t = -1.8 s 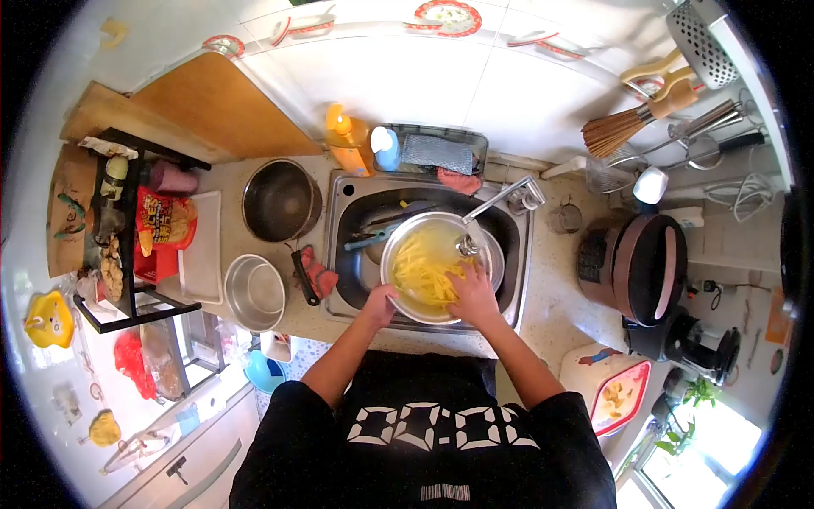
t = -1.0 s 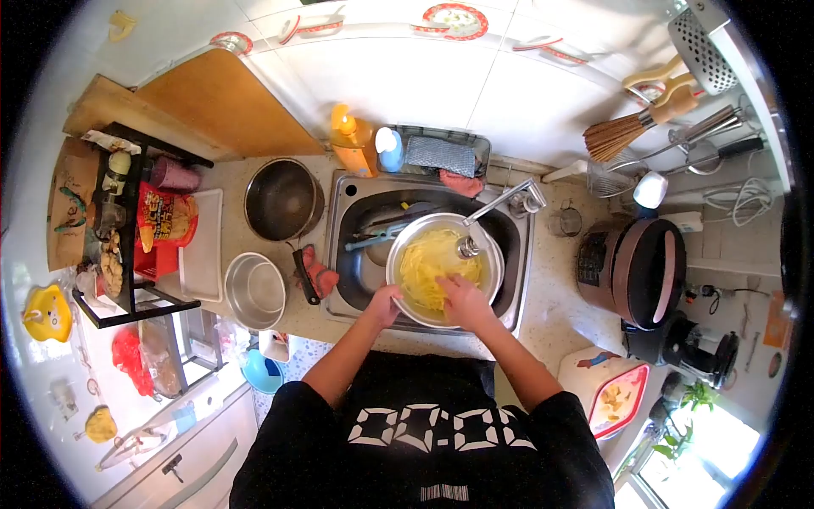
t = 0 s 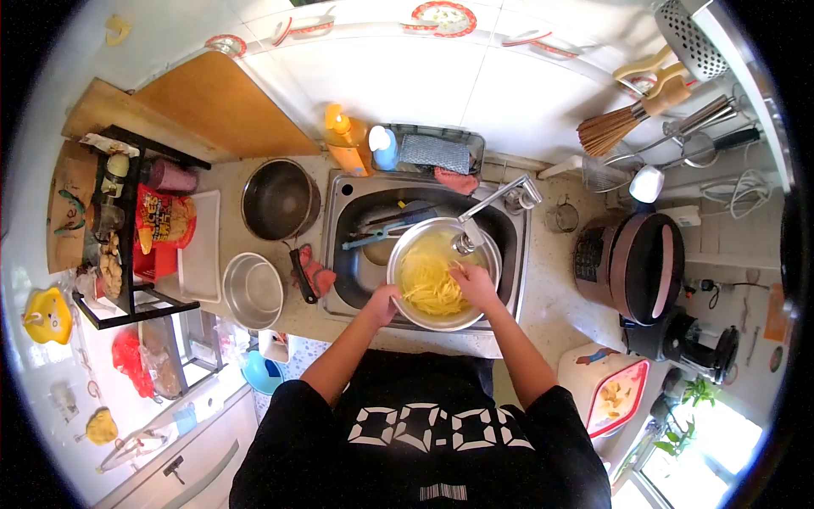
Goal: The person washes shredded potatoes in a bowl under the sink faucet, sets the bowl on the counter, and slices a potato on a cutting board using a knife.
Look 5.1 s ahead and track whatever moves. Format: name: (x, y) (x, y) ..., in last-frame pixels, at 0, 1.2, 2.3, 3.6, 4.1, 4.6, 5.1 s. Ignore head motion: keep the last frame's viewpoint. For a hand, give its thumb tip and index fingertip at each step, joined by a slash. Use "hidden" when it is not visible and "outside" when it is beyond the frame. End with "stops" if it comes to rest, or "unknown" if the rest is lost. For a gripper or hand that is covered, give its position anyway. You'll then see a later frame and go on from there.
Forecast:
right hand: (451, 271)/(456, 273) (446, 271)/(450, 262) (442, 307)/(429, 278) (429, 287)/(433, 254) (429, 317)/(425, 302) (482, 274)/(472, 259) (487, 203)/(495, 178)

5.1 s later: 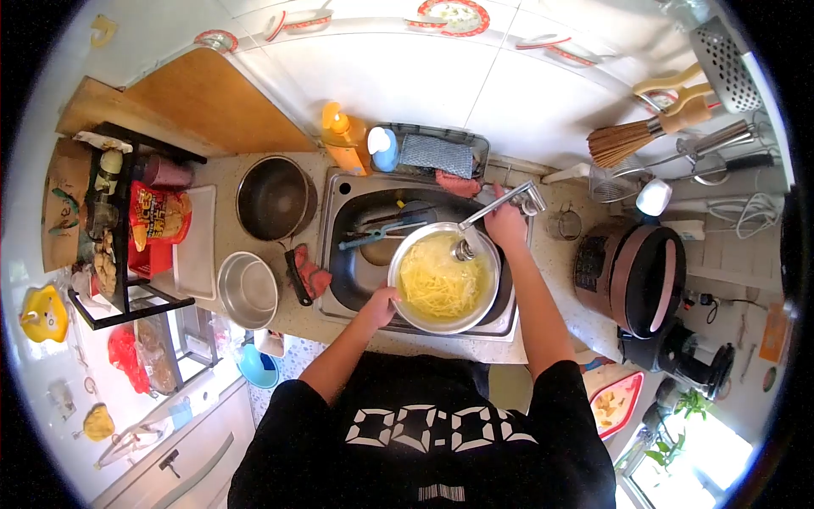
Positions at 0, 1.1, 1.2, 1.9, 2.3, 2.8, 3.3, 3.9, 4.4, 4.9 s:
metal bowl of shredded potatoes: (444, 277) (429, 302) (428, 308) (469, 354) (502, 415) (520, 464) (535, 465) (543, 457) stops
left hand: (397, 295)/(409, 282) (382, 311)/(395, 298) (381, 314)/(395, 300) (429, 336)/(436, 333) (485, 389)/(487, 388) (535, 444)/(527, 443) (562, 449)/(550, 451) (568, 440)/(558, 439) (564, 441)/(570, 430) (529, 505)/(544, 501)
right hand: (489, 208)/(498, 182) (482, 298)/(483, 292) (482, 306)/(483, 297) (513, 375)/(515, 370) (526, 439)/(527, 436) (518, 487)/(519, 483) (522, 485)/(522, 482) (530, 479)/(529, 476) (526, 485)/(527, 481) outside

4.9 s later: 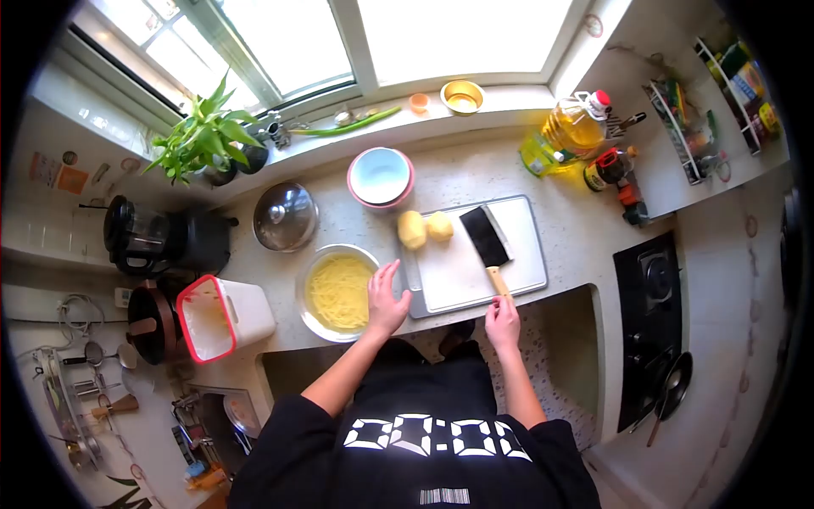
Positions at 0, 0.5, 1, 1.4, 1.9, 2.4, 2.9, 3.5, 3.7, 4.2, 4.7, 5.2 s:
cleaver with wooden handle: (488, 246) (488, 246) (486, 242) (500, 234) (512, 228) (510, 230) (509, 230) (511, 230) (512, 230) (502, 238) (485, 263) (483, 264)
small peeled potato piece: (439, 227) (439, 227) (441, 230) (460, 238) (455, 253) (446, 258) (443, 256) (448, 252) stops
left hand: (406, 292)/(396, 263) (455, 247)/(439, 219) (456, 244)/(452, 211) (472, 241)/(457, 226) (464, 258)/(453, 239) (454, 263)/(442, 242) (454, 262)/(440, 241) (453, 256)/(446, 237) (453, 258)/(444, 239) (463, 255)/(447, 241) stops
right hand: (492, 305)/(496, 300) (495, 300)/(503, 286) (492, 289)/(503, 272) (514, 273)/(521, 257) (521, 257)/(531, 239) (519, 257)/(525, 246) (519, 257)/(525, 247) (520, 258)/(525, 250) (519, 257)/(526, 251) (515, 266)/(521, 264) (502, 293)/(508, 287) (501, 297)/(506, 289)

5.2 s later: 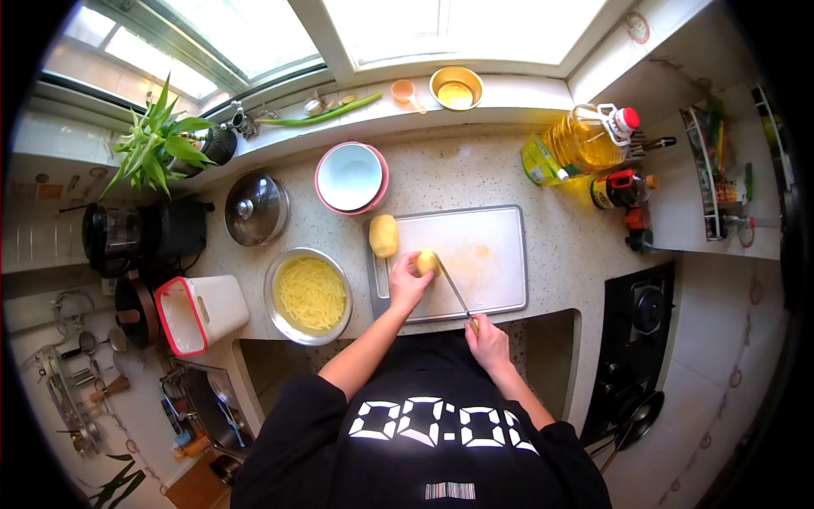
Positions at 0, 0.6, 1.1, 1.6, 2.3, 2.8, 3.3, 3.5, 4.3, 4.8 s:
cleaver with wooden handle: (454, 288) (451, 288) (443, 275) (437, 266) (448, 280) (450, 283) (450, 287) (450, 287) (442, 272) (440, 270)
right hand: (467, 326)/(475, 318) (462, 325)/(471, 316) (454, 308)/(462, 302) (449, 300)/(458, 295) (458, 315)/(467, 310) (460, 320)/(469, 315) (460, 324)/(469, 318) (459, 323)/(468, 320) (451, 308)/(460, 302) (448, 303)/(457, 298)

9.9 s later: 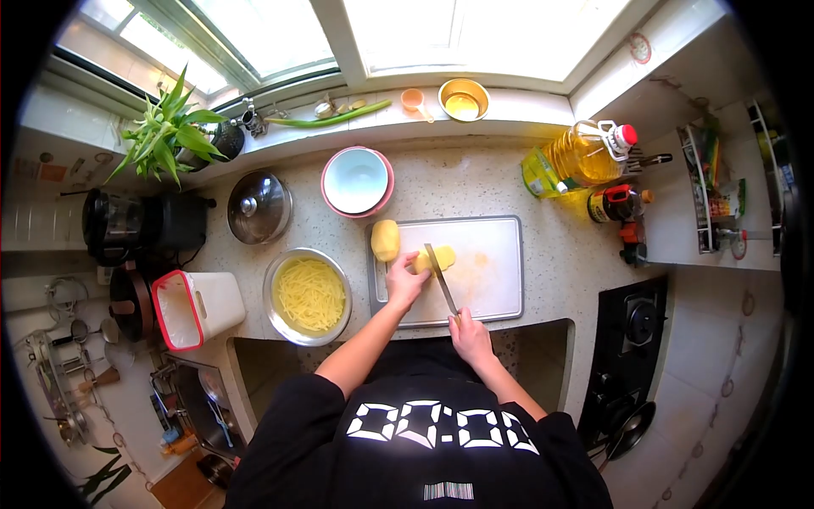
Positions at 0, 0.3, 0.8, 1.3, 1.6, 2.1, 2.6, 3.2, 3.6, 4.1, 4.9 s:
cleaver with wooden handle: (443, 282) (440, 277) (433, 269) (458, 263) (472, 266) (496, 271) (478, 276) (530, 276) (534, 289) (531, 283) (503, 269)
small peeled potato piece: (422, 262) (422, 262) (421, 262) (426, 263) (451, 268) stops
potato slices: (445, 257) (445, 257) (445, 257) (445, 257) (445, 257) (445, 257) (445, 257) (445, 257) (496, 252) (489, 245) (407, 266)
left hand: (428, 271)/(416, 254) (429, 270)/(417, 254) (427, 270)/(415, 253) (435, 275)/(421, 252) (447, 282)/(451, 251) (426, 246)/(452, 250) (432, 245)/(474, 260) (444, 251)/(445, 244) (471, 260)/(477, 248) (475, 252)/(469, 238) (412, 273)/(398, 253)
right hand: (450, 319)/(459, 315) (445, 313)/(454, 307) (440, 303)/(449, 298) (463, 296)/(472, 292) (480, 304)/(489, 298) (512, 306)/(501, 316) (501, 307)/(490, 317) (541, 308)/(528, 316) (540, 318)/(531, 325) (540, 312)/(530, 316) (517, 296)/(508, 303)

